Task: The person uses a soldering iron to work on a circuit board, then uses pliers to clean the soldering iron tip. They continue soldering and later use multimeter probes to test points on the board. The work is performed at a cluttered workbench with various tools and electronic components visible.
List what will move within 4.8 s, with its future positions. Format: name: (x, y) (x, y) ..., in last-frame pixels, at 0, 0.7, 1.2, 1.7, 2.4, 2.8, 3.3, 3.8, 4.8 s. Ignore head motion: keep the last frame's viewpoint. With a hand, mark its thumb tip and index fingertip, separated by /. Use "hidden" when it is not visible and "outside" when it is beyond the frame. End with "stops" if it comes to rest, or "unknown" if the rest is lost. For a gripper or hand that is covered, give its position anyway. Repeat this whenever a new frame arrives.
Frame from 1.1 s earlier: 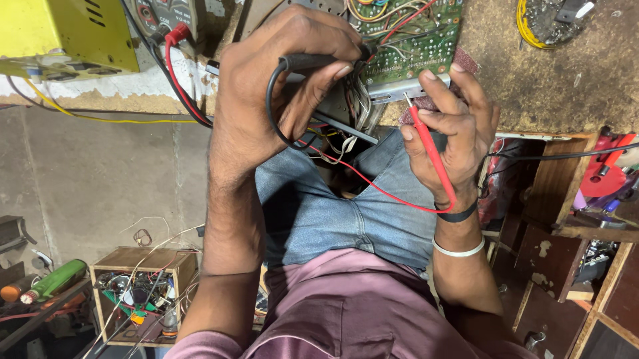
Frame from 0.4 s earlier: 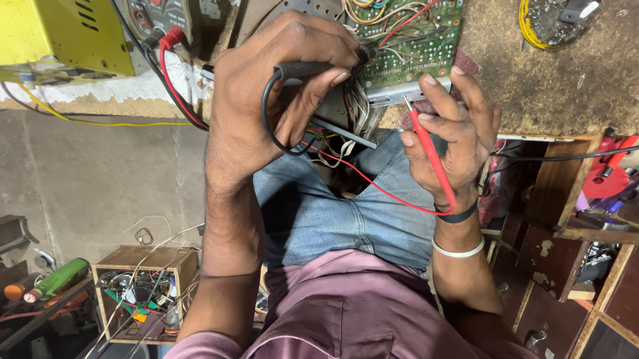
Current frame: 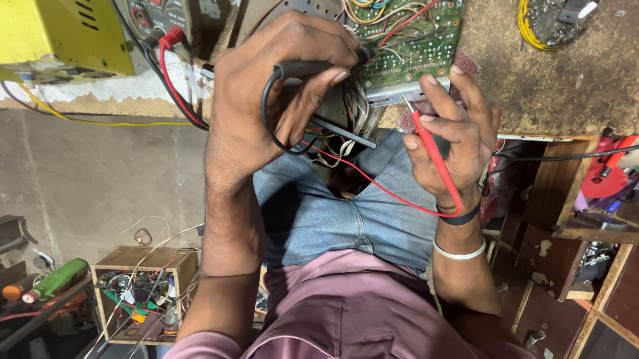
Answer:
red multimeter probe: (435, 156) (437, 155) (445, 156) (451, 161) (491, 136) (509, 125) (508, 127) (502, 130) (452, 137)
right hand: (398, 133)/(429, 122) (397, 129)/(419, 110) (406, 135)/(425, 112) (409, 148)/(426, 112) (443, 105)/(450, 84) (474, 98)/(477, 75) (475, 92)/(477, 75) (463, 97)/(475, 77) (392, 132)/(458, 102)

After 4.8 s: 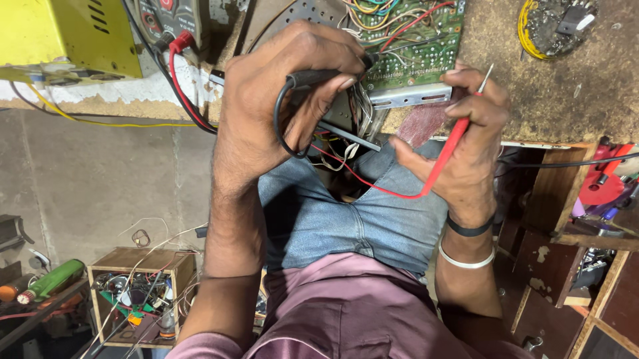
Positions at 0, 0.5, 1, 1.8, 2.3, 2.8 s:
red multimeter probe: (452, 142) (475, 135) (471, 147) (501, 141) (504, 137) (500, 135)
maroon sandpaper strip: (432, 111) (485, 53) stops
right hand: (393, 137)/(458, 109) (449, 96)/(483, 98) (445, 131)/(478, 94) (472, 112)/(484, 95) (467, 100)/(478, 89) (463, 97)/(475, 87)

